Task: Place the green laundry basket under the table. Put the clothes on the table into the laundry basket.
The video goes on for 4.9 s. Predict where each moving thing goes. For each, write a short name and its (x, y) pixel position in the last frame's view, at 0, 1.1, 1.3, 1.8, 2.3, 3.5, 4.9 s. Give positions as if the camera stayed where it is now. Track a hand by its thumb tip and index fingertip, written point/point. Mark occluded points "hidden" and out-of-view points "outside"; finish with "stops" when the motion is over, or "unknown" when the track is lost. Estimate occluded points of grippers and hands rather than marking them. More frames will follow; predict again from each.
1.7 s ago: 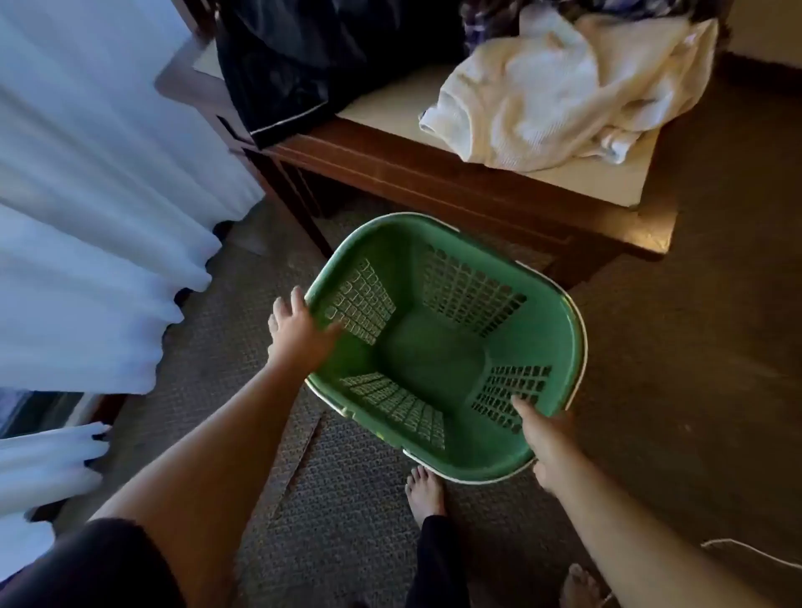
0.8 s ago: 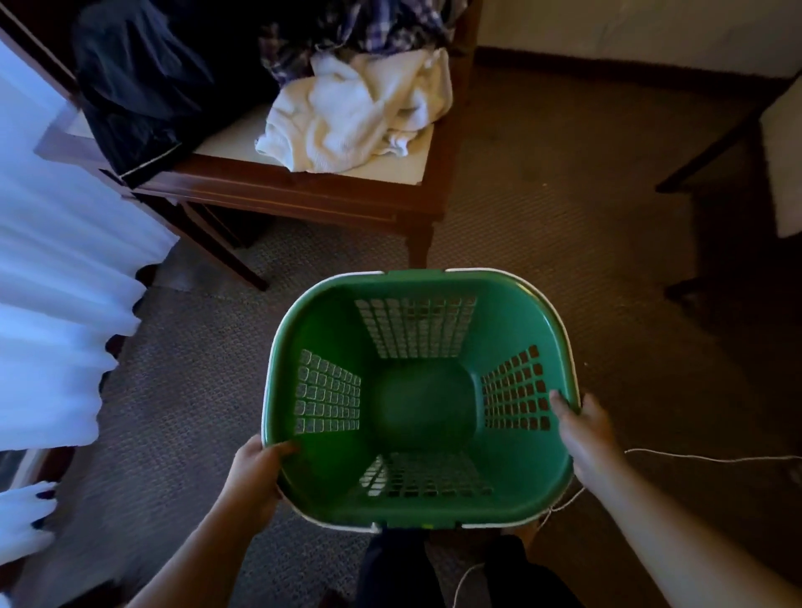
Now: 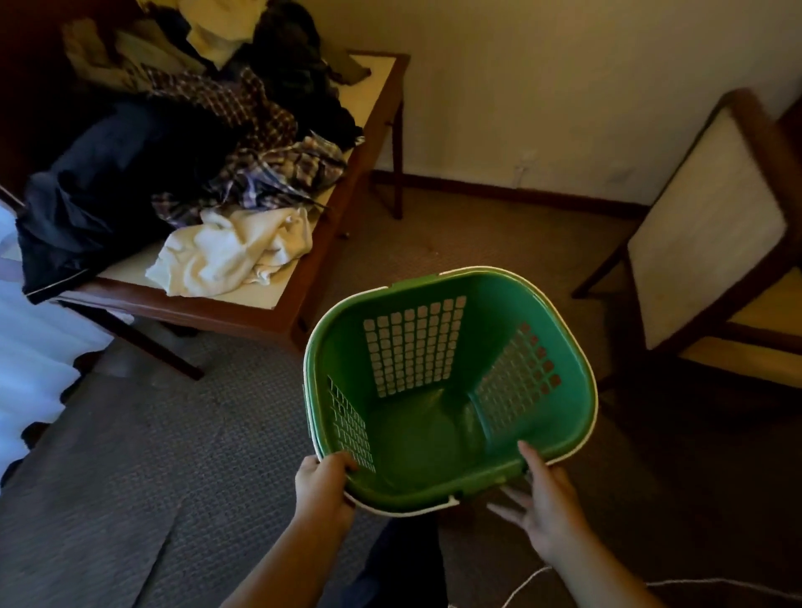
green laundry basket: (445, 395) (414, 312) (401, 321) (395, 331) stops
bunch of plaid shirts: (251, 144) (251, 144) (251, 144) (251, 144) (251, 144) (236, 170) (253, 226)
left hand: (357, 476)/(343, 459) (435, 360)/(412, 360) (425, 367)/(399, 364) (418, 379)/(399, 388) (444, 306)/(410, 305) (281, 143)/(229, 136) (321, 149)/(259, 163)
right hand: (513, 448)/(529, 449) (473, 285)/(466, 286) (458, 294)/(452, 295) (451, 300)/(453, 302) (455, 290)/(430, 277) (300, 161)/(283, 163) (305, 134)/(280, 145)

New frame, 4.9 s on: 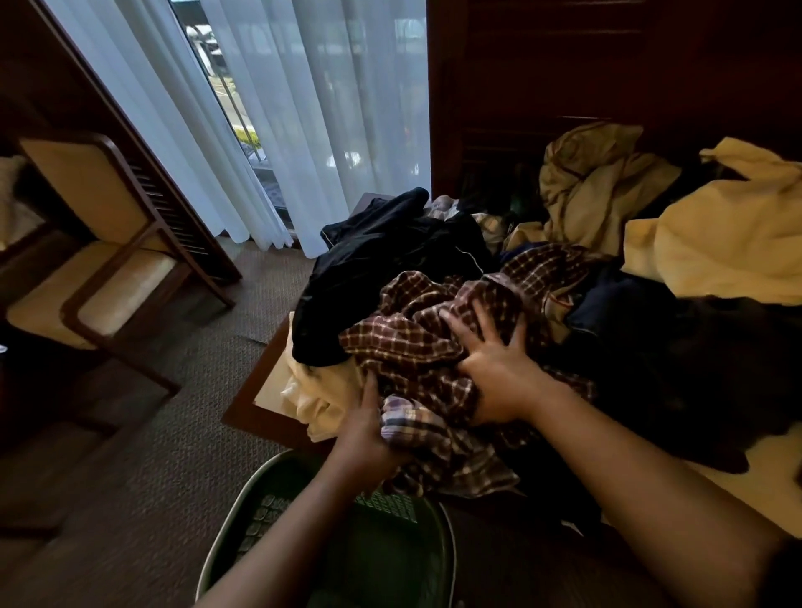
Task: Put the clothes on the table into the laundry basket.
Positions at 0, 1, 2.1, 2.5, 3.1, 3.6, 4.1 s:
bunch of plaid shirts: (445, 364) (327, 479) (305, 583) (314, 598) (377, 566) stops
cream knit garment: (322, 391) (322, 391) (322, 391) (322, 391) (322, 391) (342, 374) (378, 370)
left hand: (422, 448)/(372, 364) (164, 528)/(166, 485) outside/(190, 584) outside/(209, 580) (229, 588)/(252, 539) (359, 424)/(348, 370) (386, 401)/(384, 370)
right hand: (450, 419)/(449, 382) outside outside outside outside/(292, 578) (341, 454)/(353, 405) (455, 357)/(454, 330)

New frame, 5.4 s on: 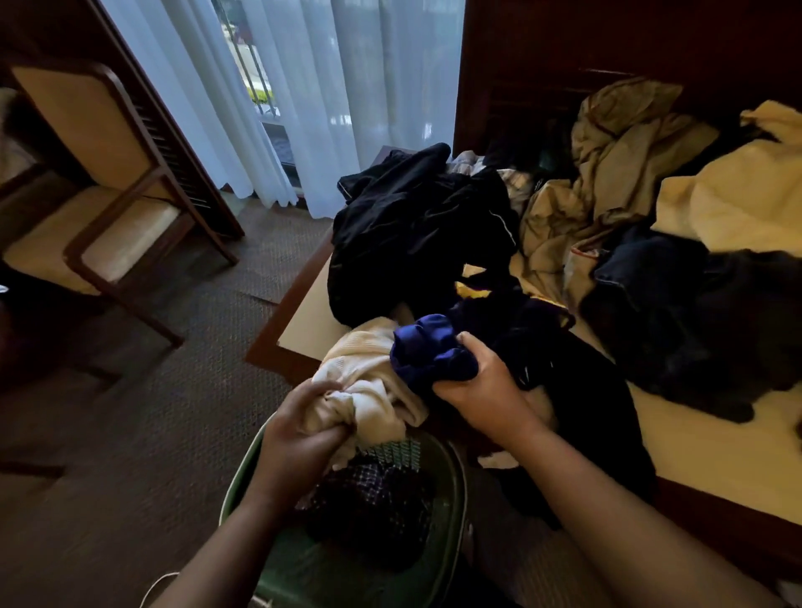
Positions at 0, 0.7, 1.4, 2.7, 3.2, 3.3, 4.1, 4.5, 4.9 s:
cream knit garment: (366, 386) (330, 471) (346, 502) (346, 502) (346, 502) hidden hidden hidden hidden
royal blue garment: (435, 351) (373, 576) (343, 530) hidden hidden hidden hidden hidden hidden
black clothing with white piping: (420, 238) (420, 238) (420, 238) (415, 262) (392, 313) (392, 321) (394, 385) (346, 524) (322, 529)
left hand: (354, 432)/(345, 389) (262, 565)/(255, 508) (269, 536)/(268, 488) (425, 267)/(433, 240) (362, 323)/(361, 302) (365, 324)/(344, 303) (349, 414)/(339, 385) (272, 541)/(253, 508) (256, 519)/(203, 481)
right hand: (435, 388)/(439, 364) outside/(370, 580) (325, 583)/(342, 522) (457, 259)/(451, 190) (400, 300)/(383, 271) (433, 308)/(418, 246) (445, 365)/(445, 357) (415, 537)/(421, 544) (387, 542)/(391, 563)

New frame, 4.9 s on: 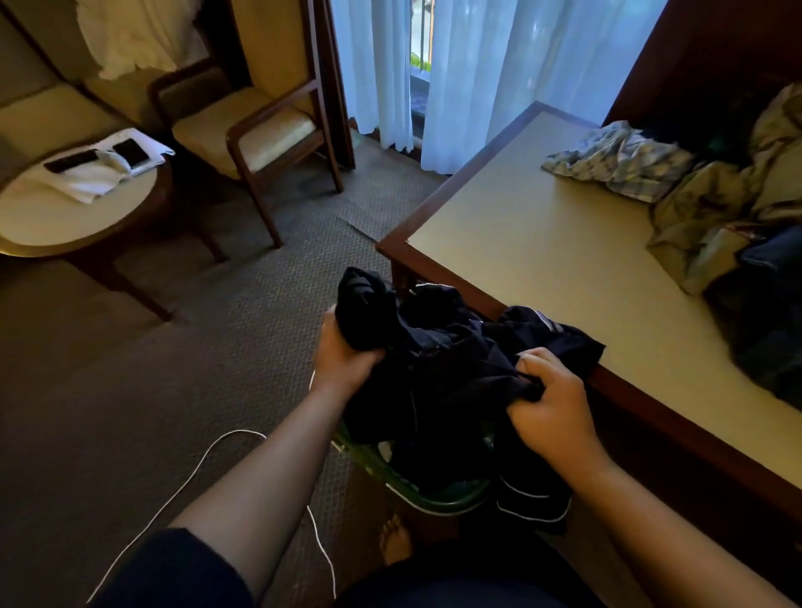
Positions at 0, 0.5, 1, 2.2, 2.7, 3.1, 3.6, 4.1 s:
black clothing with white piping: (439, 376) (411, 363) (421, 410) (431, 435) (435, 423) (455, 377) (439, 428) (445, 446)
left hand: (386, 353)/(350, 312) (362, 378)/(343, 328) (363, 409)/(351, 356) (429, 472)/(430, 428) (421, 424)/(428, 406) (435, 375)/(441, 348) (417, 427)/(427, 390) (508, 329)/(521, 296)
right hand: (505, 391)/(517, 396) (448, 357)/(456, 353) (432, 403)/(433, 357) (475, 452)/(474, 469) (451, 401)/(446, 372) (479, 359)/(478, 331) (477, 423)/(487, 395) (517, 347)/(527, 307)

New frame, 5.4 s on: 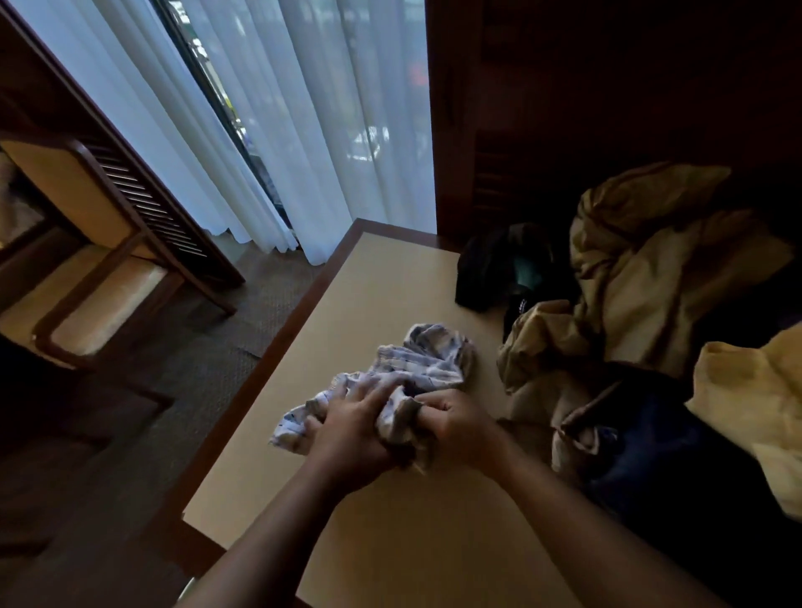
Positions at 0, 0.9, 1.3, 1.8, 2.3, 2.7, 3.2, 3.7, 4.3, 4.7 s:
pale checked garment: (382, 389) (309, 452) (295, 532) outside outside outside hidden hidden hidden hidden
teal and black garment: (508, 270) (365, 381) (349, 426) (356, 501) outside outside outside outside outside hidden
left hand: (415, 459)/(403, 369) (358, 468)/(318, 454) (298, 545)/(278, 528) outside/(274, 605) outside outside outside outside outside (467, 592)/(472, 521)
right hand: (411, 417)/(402, 435) (377, 391)/(385, 406) (341, 446)/(378, 464) (338, 607)/(360, 533) outside outside outside outside outside (522, 571)/(525, 496)

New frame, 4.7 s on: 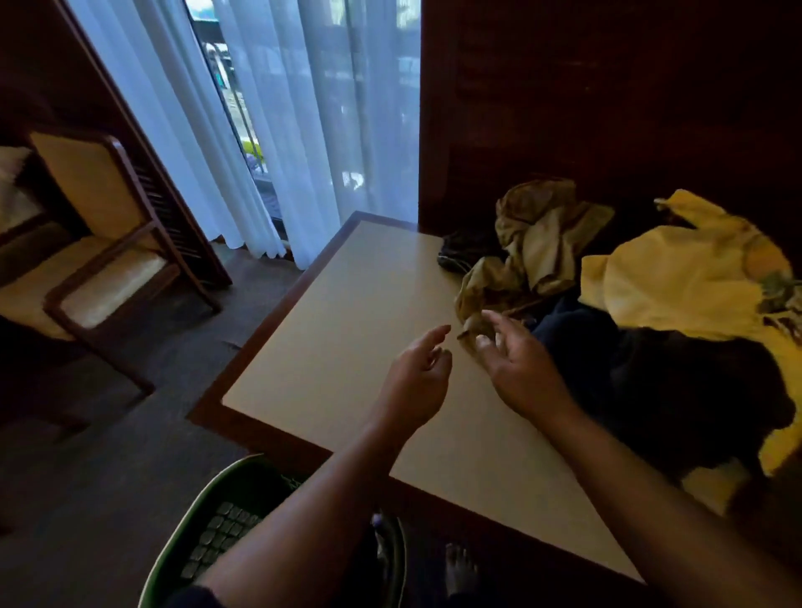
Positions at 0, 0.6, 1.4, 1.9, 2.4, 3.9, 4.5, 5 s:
khaki trousers: (533, 248) (525, 261) (445, 319) (392, 333) (378, 361) (201, 588) outside hidden
dark grey trousers: (466, 251) (466, 251) (466, 251) (466, 251) (467, 278) (384, 453) (297, 542) (320, 526)
left hand: (449, 350)/(452, 323) (468, 291)/(469, 276) (415, 311)/(418, 292) (429, 326)/(396, 270) (401, 381)/(380, 348) (179, 546)/(188, 549) outside/(164, 582) outside
right hand: (479, 336)/(481, 310) (516, 301)/(513, 282) (472, 347)/(482, 278) (446, 325)/(445, 322) (450, 293)/(455, 298) (338, 585)/(334, 554) outside outside/(249, 605)

